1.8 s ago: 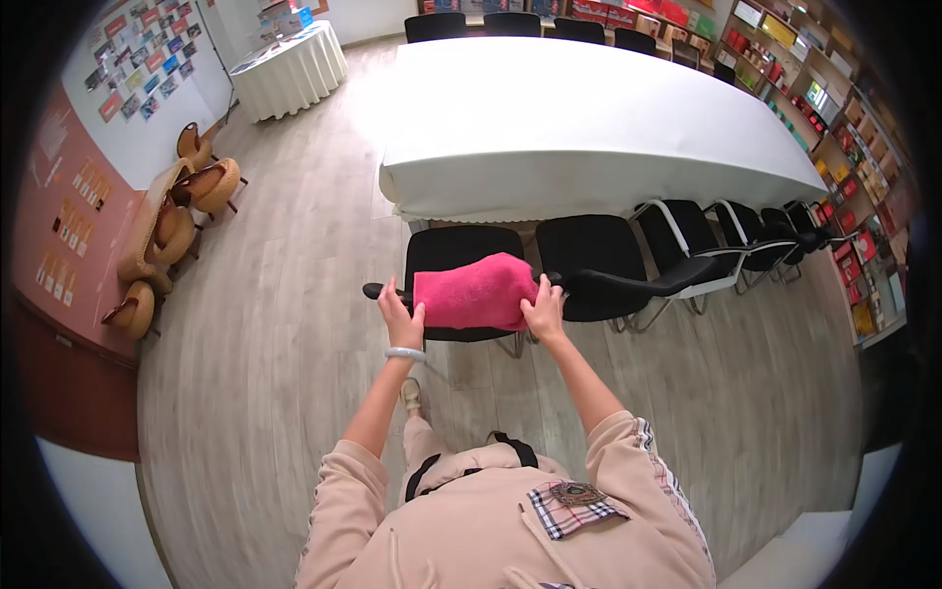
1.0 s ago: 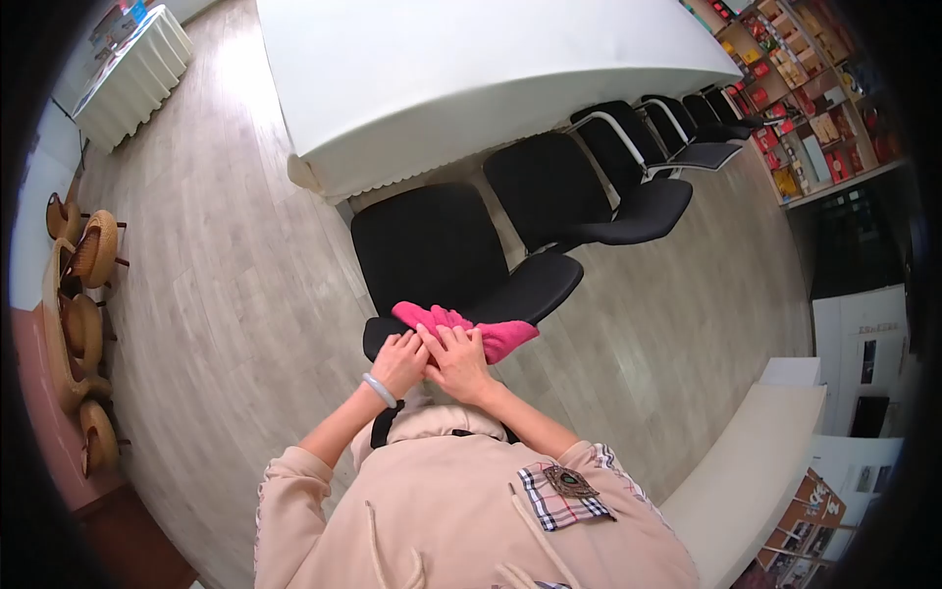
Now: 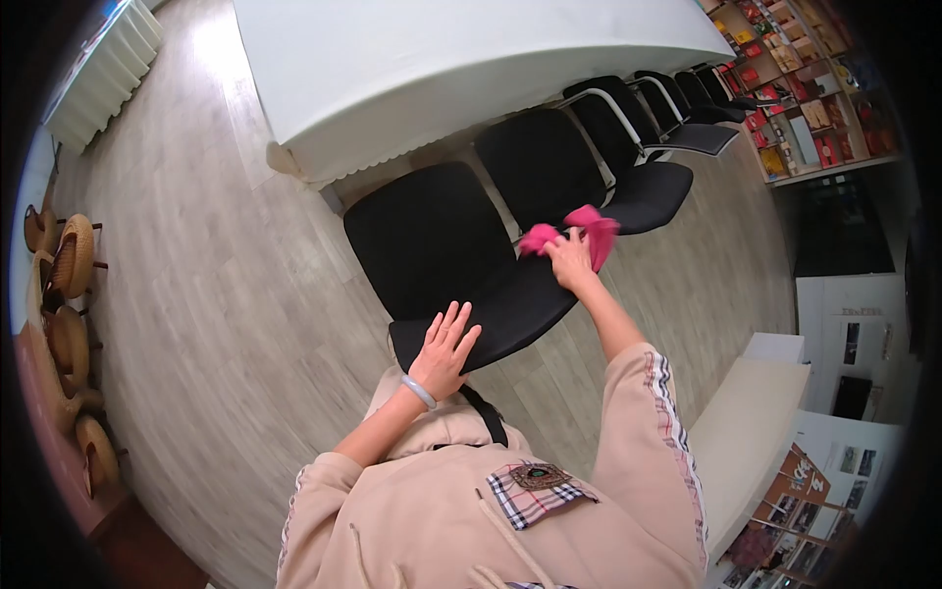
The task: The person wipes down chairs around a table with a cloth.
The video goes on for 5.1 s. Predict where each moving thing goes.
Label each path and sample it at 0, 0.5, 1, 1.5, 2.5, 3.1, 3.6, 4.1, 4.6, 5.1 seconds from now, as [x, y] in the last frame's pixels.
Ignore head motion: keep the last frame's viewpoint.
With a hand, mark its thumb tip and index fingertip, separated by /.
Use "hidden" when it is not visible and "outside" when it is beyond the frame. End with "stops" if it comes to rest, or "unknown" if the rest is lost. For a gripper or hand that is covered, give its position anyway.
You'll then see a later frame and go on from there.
pink cloth: [574, 236] [439, 310] [393, 320] [534, 264] [383, 385] [601, 246] [371, 330] [530, 356] [438, 265] [440, 228]
left hand: [469, 372]/[482, 326] [464, 370]/[481, 333] [462, 364]/[481, 341] [464, 367]/[475, 329] [524, 364]/[535, 317] [523, 362]/[535, 321] [518, 358]/[536, 323] [500, 347]/[515, 323] [446, 243]/[455, 243] [443, 232]/[440, 222]
right hand: [552, 266]/[546, 256] [464, 319]/[451, 314] [397, 338]/[382, 325] [513, 305]/[506, 299] [400, 371]/[409, 349] [575, 279]/[569, 270] [460, 365]/[450, 353] [543, 341]/[548, 333] [518, 274]/[534, 252] [552, 305]/[576, 279]

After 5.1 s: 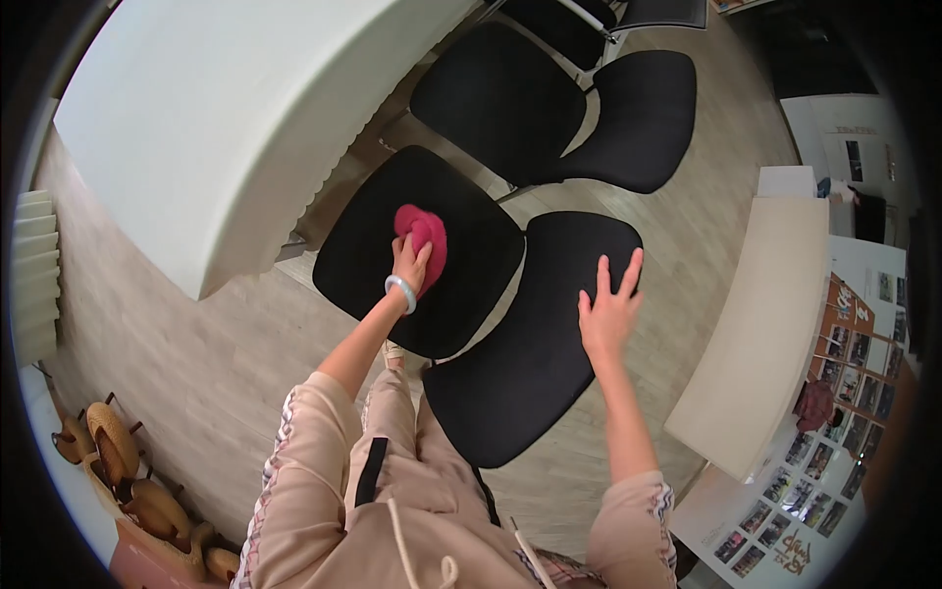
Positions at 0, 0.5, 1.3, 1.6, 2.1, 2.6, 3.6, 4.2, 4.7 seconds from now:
pink cloth: [422, 239] [468, 261] [429, 310] [416, 259] [442, 340] [340, 265] [424, 321] [370, 246] [423, 328]
left hand: [428, 244]/[418, 230] [472, 289]/[484, 281] [428, 330]/[438, 324] [404, 238]/[413, 235] [428, 354]/[433, 351] [360, 276]/[356, 270] [452, 360]/[461, 358] [380, 274]/[379, 265] [414, 326]/[415, 314]
right hand: [591, 294]/[609, 259] [590, 307]/[606, 268] [594, 313]/[605, 275] [594, 310]/[606, 273] [597, 307]/[607, 270] [601, 307]/[610, 268] [598, 312]/[609, 275] [599, 305]/[608, 270] [574, 298]/[586, 279]

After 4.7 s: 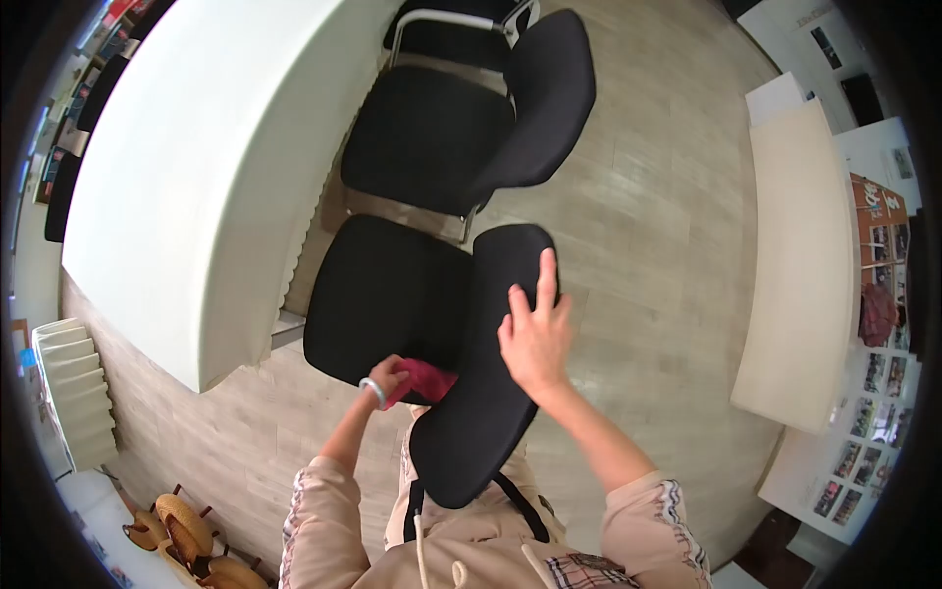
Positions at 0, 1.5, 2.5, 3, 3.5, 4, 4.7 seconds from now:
pink cloth: [421, 380] [534, 149] [531, 63] [490, 177] [499, 169] [502, 70] [515, 116]
left hand: [411, 380]/[411, 368] [516, 190]/[479, 144] [539, 202]/[535, 189] [542, 213]/[529, 182] [559, 216]/[539, 180] [565, 183]/[554, 161] [570, 183]/[554, 158]
right hand: [520, 320]/[522, 296] [511, 190]/[506, 183] [537, 60]/[530, 53] [508, 168]/[503, 171] [477, 201]/[472, 202] [510, 90]/[505, 90] [513, 144]/[506, 152]

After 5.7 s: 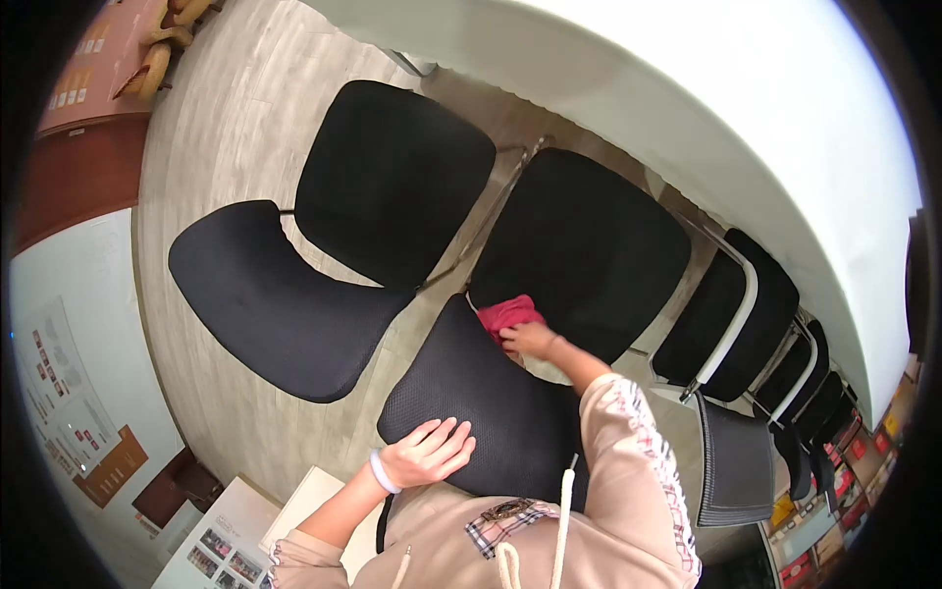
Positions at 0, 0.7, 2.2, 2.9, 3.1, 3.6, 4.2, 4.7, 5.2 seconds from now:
pink cloth: [509, 317] [551, 347] [623, 362] [668, 437] [533, 423] [544, 484] [484, 386] [650, 457] [437, 408]
left hand: [461, 454]/[469, 442] [453, 448]/[462, 444] [454, 444]/[473, 432] [468, 426]/[503, 427] [463, 453]/[509, 437] [516, 451]/[562, 449] [512, 448]/[556, 453] [516, 450]/[557, 453] [546, 463]/[561, 470]
right hand: [514, 342]/[507, 341] [562, 373]/[558, 371] [612, 387]/[613, 381] [619, 441]/[624, 436] [488, 430]/[495, 422] [542, 514]/[555, 504] [487, 375]/[496, 345] [626, 460]/[640, 438] [522, 424]/[536, 395]

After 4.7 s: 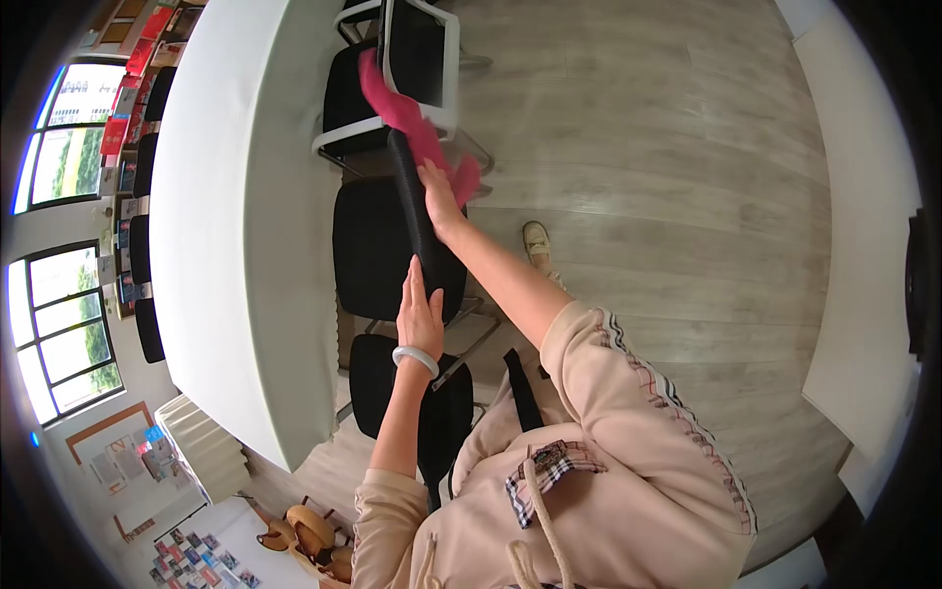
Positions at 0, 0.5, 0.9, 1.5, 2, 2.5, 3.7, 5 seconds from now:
pink cloth: [419, 135] [430, 366] [433, 184] [458, 363] [450, 30] [395, 67] outside [435, 76]
left hand: [436, 291]/[417, 256] [443, 253]/[452, 227] [442, 253]/[453, 226] [450, 252]/[459, 220] [465, 256]/[472, 229] [450, 272]/[449, 243] [421, 57]/[398, 49] [447, 74]/[418, 62]
right hand: [423, 165]/[424, 154] [430, 289]/[418, 283] [423, 202]/[429, 180] [445, 287]/[435, 292] [441, 14]/[438, 0] [398, 104]/[397, 102] outside [438, 57]/[431, 64]

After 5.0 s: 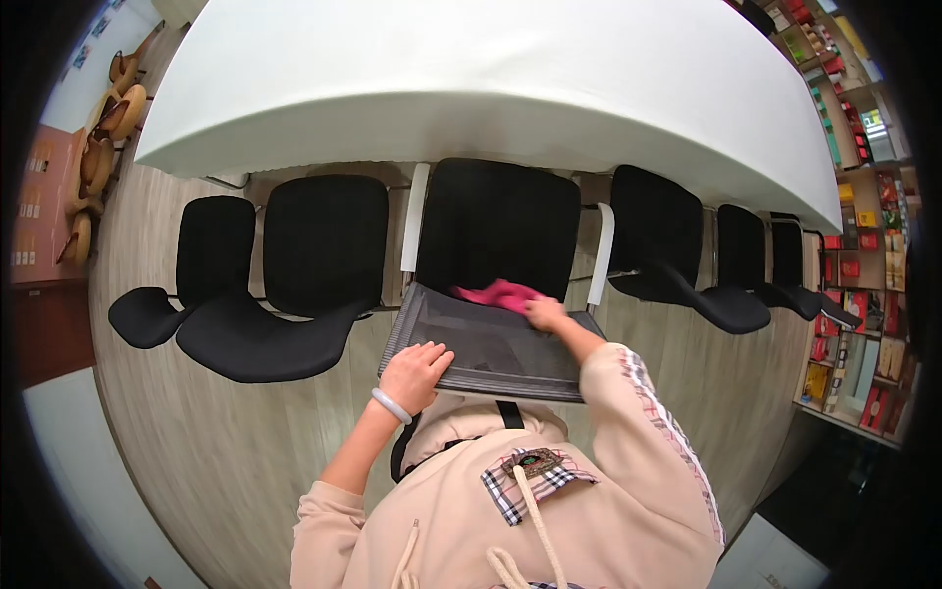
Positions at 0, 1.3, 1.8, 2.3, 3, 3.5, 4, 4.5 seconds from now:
pink cloth: [500, 296] [515, 269] [484, 290] [464, 172] [560, 183] [436, 305] [539, 212] [516, 296]
left hand: [431, 379]/[452, 352] [428, 408]/[445, 380] [434, 395]/[442, 384] [435, 404]/[440, 393] [434, 410]/[439, 397] [434, 407]/[438, 398] [433, 407]/[436, 396] [437, 394]/[440, 387]
right hand: [519, 304]/[519, 289] [501, 227]/[497, 226] [495, 298]/[486, 286] [479, 169]/[482, 161] [553, 203]/[558, 199] [460, 314]/[452, 312] [520, 251]/[516, 239] [502, 320]/[498, 314]

